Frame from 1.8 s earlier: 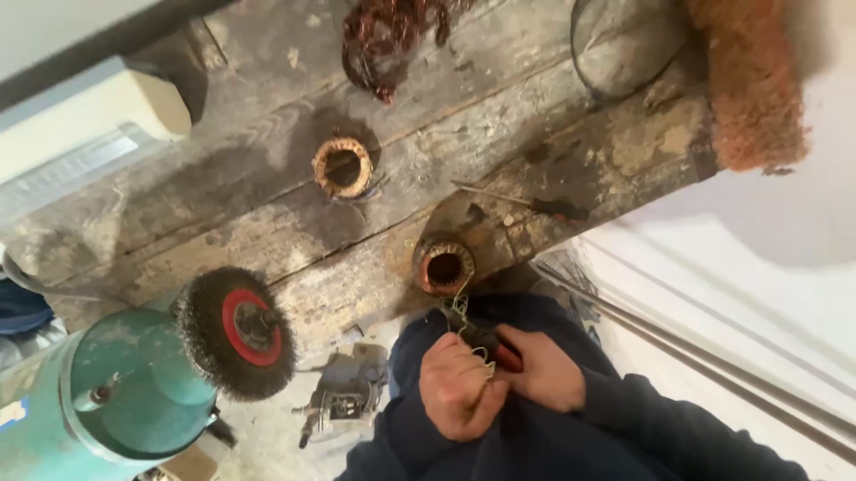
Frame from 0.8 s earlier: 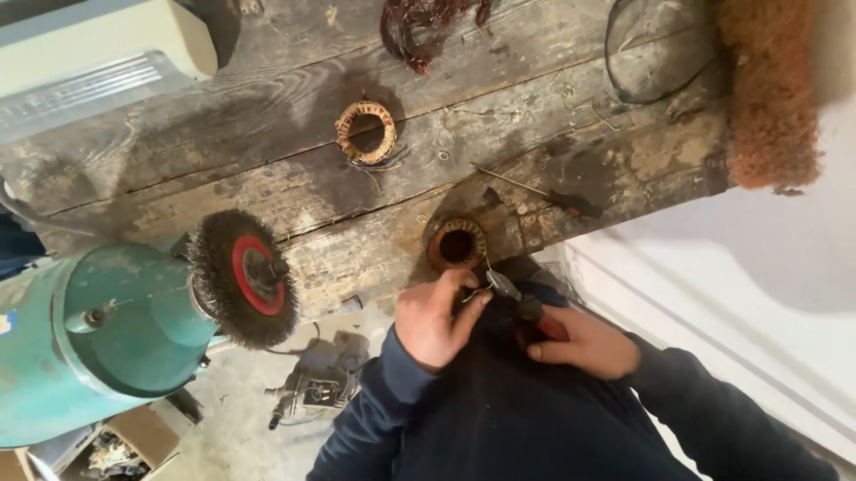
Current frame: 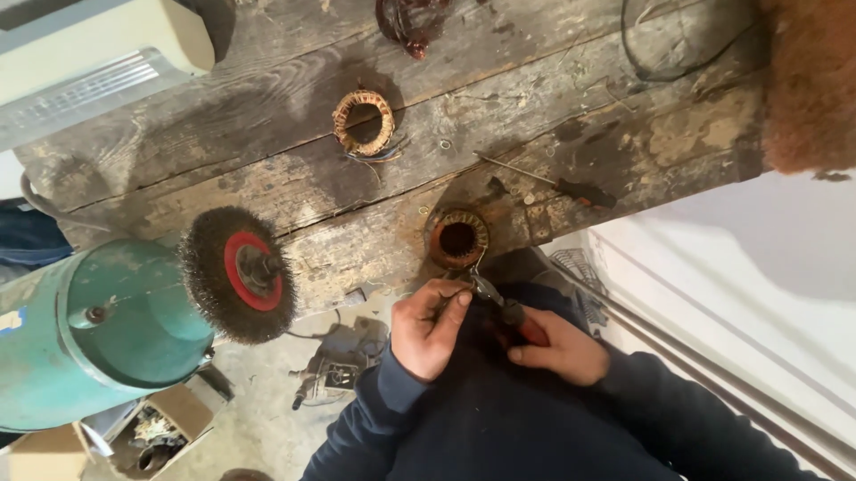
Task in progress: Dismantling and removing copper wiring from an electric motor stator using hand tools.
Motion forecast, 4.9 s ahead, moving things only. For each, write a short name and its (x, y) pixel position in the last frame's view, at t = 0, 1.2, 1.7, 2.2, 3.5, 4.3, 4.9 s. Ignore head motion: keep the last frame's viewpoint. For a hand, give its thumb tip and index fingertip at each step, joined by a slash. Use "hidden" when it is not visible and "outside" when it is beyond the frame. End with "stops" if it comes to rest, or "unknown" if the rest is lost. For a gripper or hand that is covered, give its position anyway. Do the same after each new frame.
motor stator with steel core and copper windings: (457, 238) (457, 238) hidden hidden (465, 213) (462, 217) (461, 229)
red and black cutting pliers: (510, 314) (528, 340) (601, 182) (636, 119) (610, 116) stops
left hand: (464, 295)/(466, 291) (406, 359)/(405, 360) (545, 272)/(548, 243) (646, 84)/outside (503, 235)/(486, 223) (494, 233)/(477, 218) (412, 223)/(405, 218)
right hand: (511, 359)/(486, 324) (551, 374)/(517, 323) (601, 201)/(613, 153) (628, 135)/(645, 80) (486, 225)/(485, 219) (497, 249)/(507, 245) (513, 221)/(498, 193)

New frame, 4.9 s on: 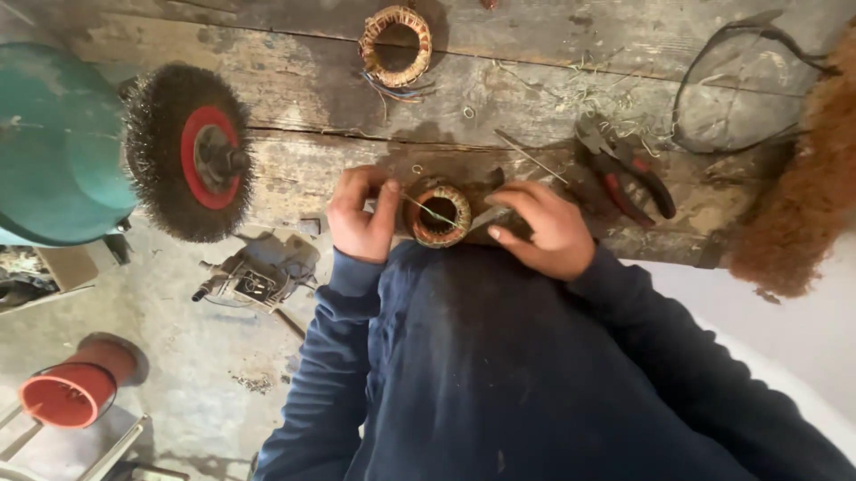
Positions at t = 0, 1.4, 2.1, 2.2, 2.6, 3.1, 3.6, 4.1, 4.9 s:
motor stator with steel core and copper windings: (439, 216) (458, 325) (460, 330) (457, 331) (467, 335) (464, 320) (454, 331) (465, 330) (465, 332)
screwdriver with black and orange handle: (558, 178) (572, 321) (578, 317) (580, 311) (569, 318) (517, 281) (560, 285) (540, 368) (532, 399)
pale lacing string: (427, 210) (457, 303) (466, 310) (464, 309) (476, 314) (475, 293) (476, 313) (463, 309) (502, 342)
left hand: (391, 185)/(386, 176) (457, 347)/(461, 274) (466, 360)/(467, 283) (462, 360)/(464, 283) (466, 369)/(477, 284) (431, 337)/(474, 274) (450, 360)/(456, 277) (468, 348)/(460, 277) (475, 361)/(462, 278)
right hand: (494, 233)/(493, 199) (606, 348)/(568, 312) (620, 345)/(575, 315) (630, 333)/(581, 302) (599, 316)/(554, 313) (515, 279)/(503, 266) (569, 281)/(572, 272) (507, 336)/(483, 328) (534, 376)/(520, 355)

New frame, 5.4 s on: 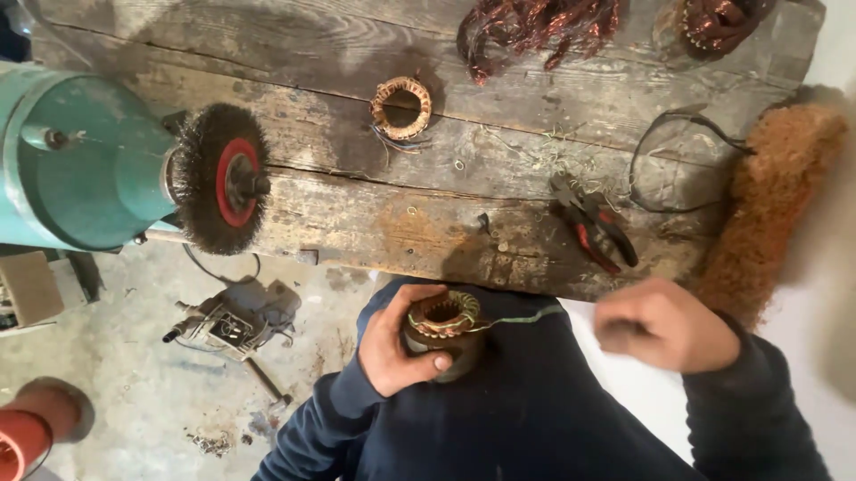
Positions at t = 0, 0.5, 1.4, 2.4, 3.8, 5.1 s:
motor stator with steel core and copper windings: (444, 333) (459, 332) (453, 333) (412, 320) (446, 362) (430, 351)
screwdriver with black and orange handle: (626, 329) (561, 353) (527, 298) (558, 387) (462, 307) (536, 377)
pale lacing string: (515, 319) (494, 320) (476, 317) (474, 351) (455, 336) (435, 296)
left hand: (449, 361)/(440, 289) (467, 372)/(450, 288) (450, 366)/(454, 291) (434, 357)/(392, 291) (433, 427)/(427, 284) (435, 397)/(424, 299)
right hand: (600, 343)/(606, 338) (512, 341)/(502, 324) (497, 322)/(476, 295) (546, 417)/(560, 410) (494, 369)/(427, 313) (553, 402)/(545, 365)

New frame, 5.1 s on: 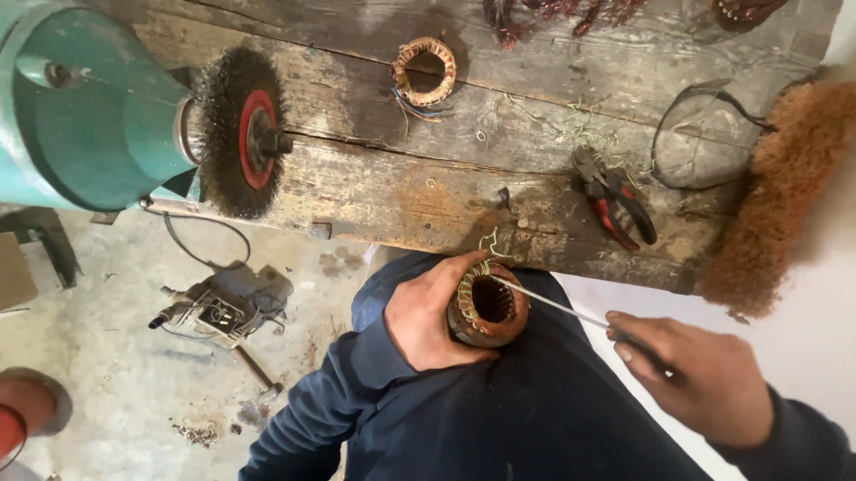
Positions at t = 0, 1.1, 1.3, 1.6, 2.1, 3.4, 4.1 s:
motor stator with steel core and copper windings: (487, 306) (499, 317) (476, 284) (472, 286) (479, 302) (494, 273) (492, 287)
screwdriver with black and orange handle: (609, 327) (553, 316) (616, 335) (597, 201) (535, 162) stops
pale lacing string: (492, 249) (510, 291) (495, 268) (475, 236) (479, 247) (505, 255) (540, 297)
left hand: (490, 355)/(482, 250) (490, 364)/(506, 262) (478, 335)/(469, 237) (476, 334)/(465, 232) (480, 336)/(480, 250) (500, 322)/(491, 225) (500, 323)/(483, 239)
right hand: (616, 358)/(609, 319) (577, 326)/(549, 311) (619, 344)/(606, 330) (597, 219)/(600, 194) (509, 261)/(476, 227) (528, 352)/(535, 352) (631, 382)/(636, 381)

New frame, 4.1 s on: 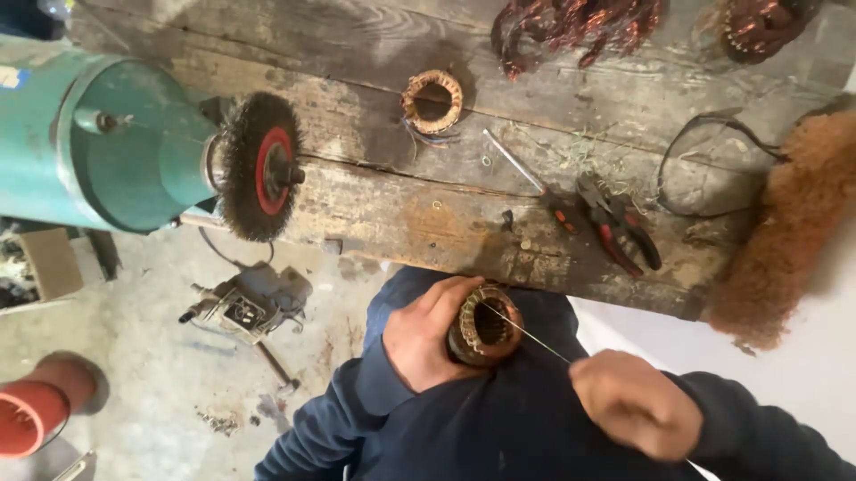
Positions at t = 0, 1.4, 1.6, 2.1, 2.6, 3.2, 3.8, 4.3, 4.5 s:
motor stator with steel core and copper windings: (486, 325) (473, 322) (474, 318) (489, 326) (477, 330) (474, 339) (482, 340) (494, 342) (495, 344)
pale lacing string: (532, 337) (525, 327) (522, 322) (535, 351) (522, 314) (491, 335) (500, 336) (510, 336) (511, 340)
left hand: (494, 359)/(478, 278) (469, 352)/(456, 293) (475, 349)/(494, 341) (482, 350)/(508, 358) (470, 359)/(461, 314) (469, 357)/(479, 331) (467, 358)/(491, 334) (487, 369)/(504, 350) (482, 372)/(504, 353)
right hand: (617, 430)/(624, 427) (620, 340)/(621, 348) (528, 353)/(534, 317) (544, 359)/(572, 359) (561, 315)/(557, 309) (501, 351)/(494, 314) (503, 345)/(514, 317) (510, 359)/(518, 324) (516, 354)/(518, 330)

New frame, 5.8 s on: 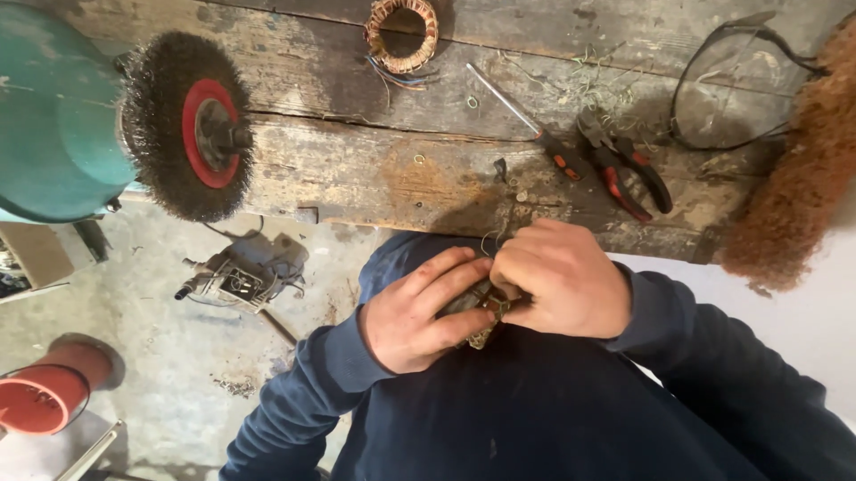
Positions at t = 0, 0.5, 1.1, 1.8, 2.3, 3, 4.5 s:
motor stator with steel core and copper windings: (479, 307) (480, 306) (481, 299) (485, 298) (477, 302) (471, 288) (463, 324)
pale lacing string: (498, 302) (498, 297) (495, 287) (498, 254) (497, 276) (488, 257) (523, 308)
left hand: (459, 327)/(492, 307) (461, 328)/(494, 306) (458, 325)/(487, 297) (462, 320)/(495, 292) (459, 333)/(479, 280) (457, 335)/(464, 248) (472, 360)/(468, 278)
right hand: (500, 316)/(514, 291) (507, 310)/(516, 279) (509, 317)/(533, 294) (517, 300)/(524, 279) (510, 271)/(503, 258) (527, 276)/(501, 245) outside/(833, 477)

